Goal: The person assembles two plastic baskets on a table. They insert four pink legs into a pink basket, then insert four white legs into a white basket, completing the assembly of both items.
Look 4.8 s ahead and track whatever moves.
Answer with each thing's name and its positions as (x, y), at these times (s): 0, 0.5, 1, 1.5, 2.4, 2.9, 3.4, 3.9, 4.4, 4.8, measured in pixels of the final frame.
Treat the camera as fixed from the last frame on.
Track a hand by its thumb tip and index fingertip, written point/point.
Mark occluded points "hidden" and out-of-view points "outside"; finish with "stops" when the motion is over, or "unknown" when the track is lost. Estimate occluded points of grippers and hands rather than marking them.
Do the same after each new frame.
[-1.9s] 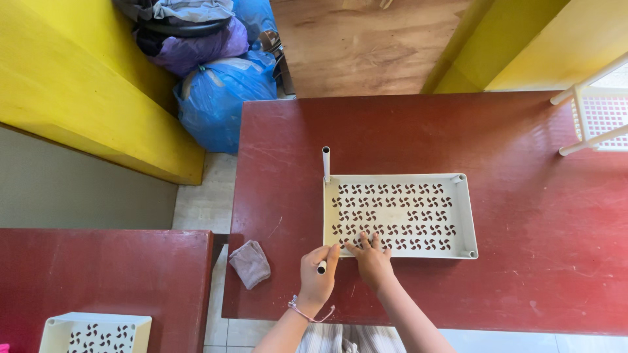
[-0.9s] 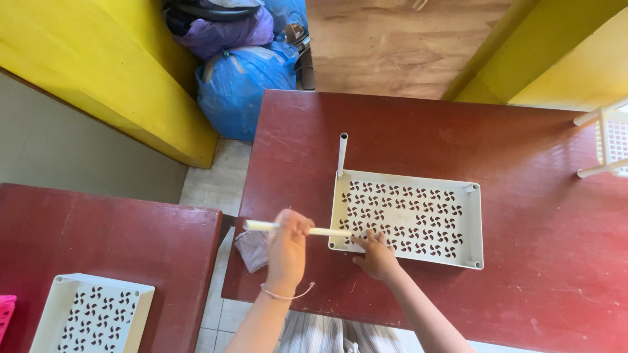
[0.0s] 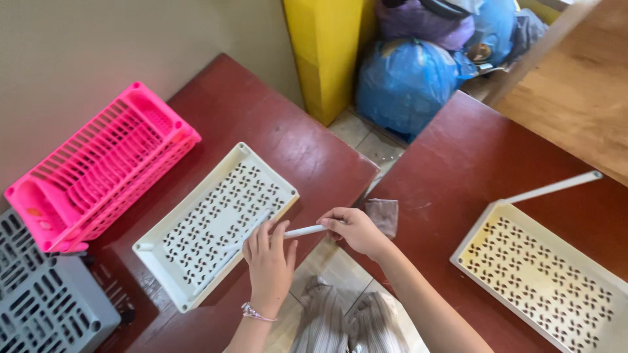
white perforated plastic basket: (543, 284) (543, 284) (543, 284) (539, 290) (524, 299) (530, 300) (527, 301) (525, 298) stops
white plastic tube leg: (278, 236) (237, 247) (247, 231) (247, 231) hidden hidden hidden hidden hidden hidden
white plastic tube leg: (551, 188) (551, 188) (551, 188) (551, 188) (502, 216) (509, 217) (508, 220) (519, 222) (517, 220) (522, 226)
left hand: (294, 245)/(284, 225) (231, 255)/(233, 243) (311, 224)/(311, 205) (484, 264)/(489, 221) (520, 204)/(496, 220) (524, 217)/(496, 225) (516, 207)/(495, 226) (530, 212)/(506, 228) (531, 211)/(503, 227) (533, 237)/(505, 238)
right hand: (324, 221)/(320, 225) (290, 228)/(291, 217) (438, 242)/(449, 246) (475, 314)/(461, 293) (455, 318)/(470, 290) (457, 309)/(475, 266) (456, 307)/(473, 265) stops

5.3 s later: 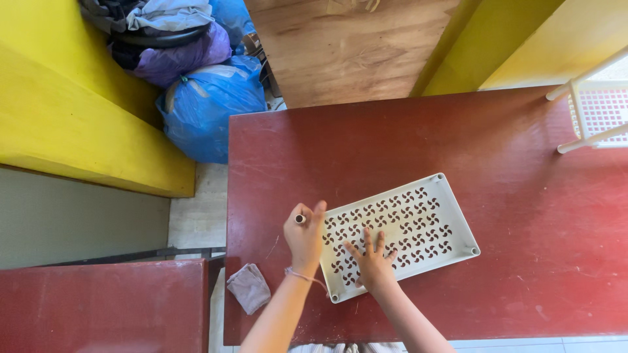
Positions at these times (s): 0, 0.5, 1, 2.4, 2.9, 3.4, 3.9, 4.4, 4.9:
white perforated plastic basket: (394, 236) (396, 236) (392, 234) (383, 209) (378, 202) (375, 204) (376, 198) stops
white plastic tube leg: (304, 220) (309, 218) (305, 216) (325, 267) (328, 269) (285, 245) (209, 337) outside outside
left hand: (326, 207)/(314, 222) (309, 196)/(313, 220) (327, 212)/(319, 223) (342, 258)/(339, 266) (348, 257)/(342, 265) (284, 239)/(280, 228) (243, 335)/(196, 327) outside outside
right hand: (360, 286)/(345, 241) (361, 283)/(344, 240) (360, 282)/(343, 239) (348, 271)/(337, 252) (349, 268)/(336, 258) (331, 277)/(327, 246) (275, 289)/(270, 282) outside outside

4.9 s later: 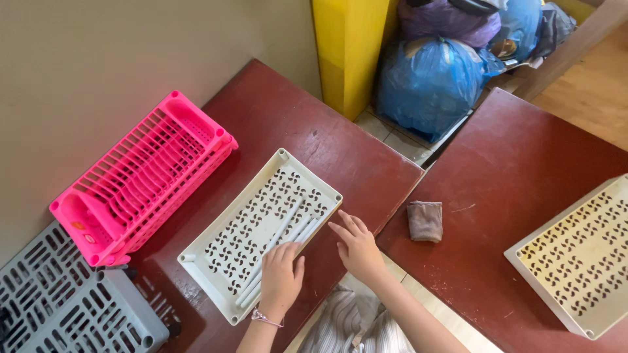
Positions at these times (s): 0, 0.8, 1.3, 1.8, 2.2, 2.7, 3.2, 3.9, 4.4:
white perforated plastic basket: (589, 255) (587, 252) (563, 278) (545, 288) (555, 289) (468, 202) (308, 200) (280, 210) (285, 213)
white plastic tube leg: (280, 260) (348, 244) (348, 244) (348, 244) (348, 244) (348, 244) hidden hidden hidden
left hand: (301, 259)/(299, 243) (498, 295)/(500, 266) (494, 295)/(478, 259) (470, 276)/(478, 241) (480, 274)/(482, 239) (400, 235)/(385, 200) (249, 265)/(225, 240) (232, 287)/(202, 265) (241, 291)/(209, 267)
right hand: (342, 246)/(331, 224) (563, 336)/(571, 317) (503, 330)/(492, 313) outside outside (594, 237)/(607, 223) (394, 185)/(395, 169) (349, 180)/(348, 162) (355, 183)/(357, 174)

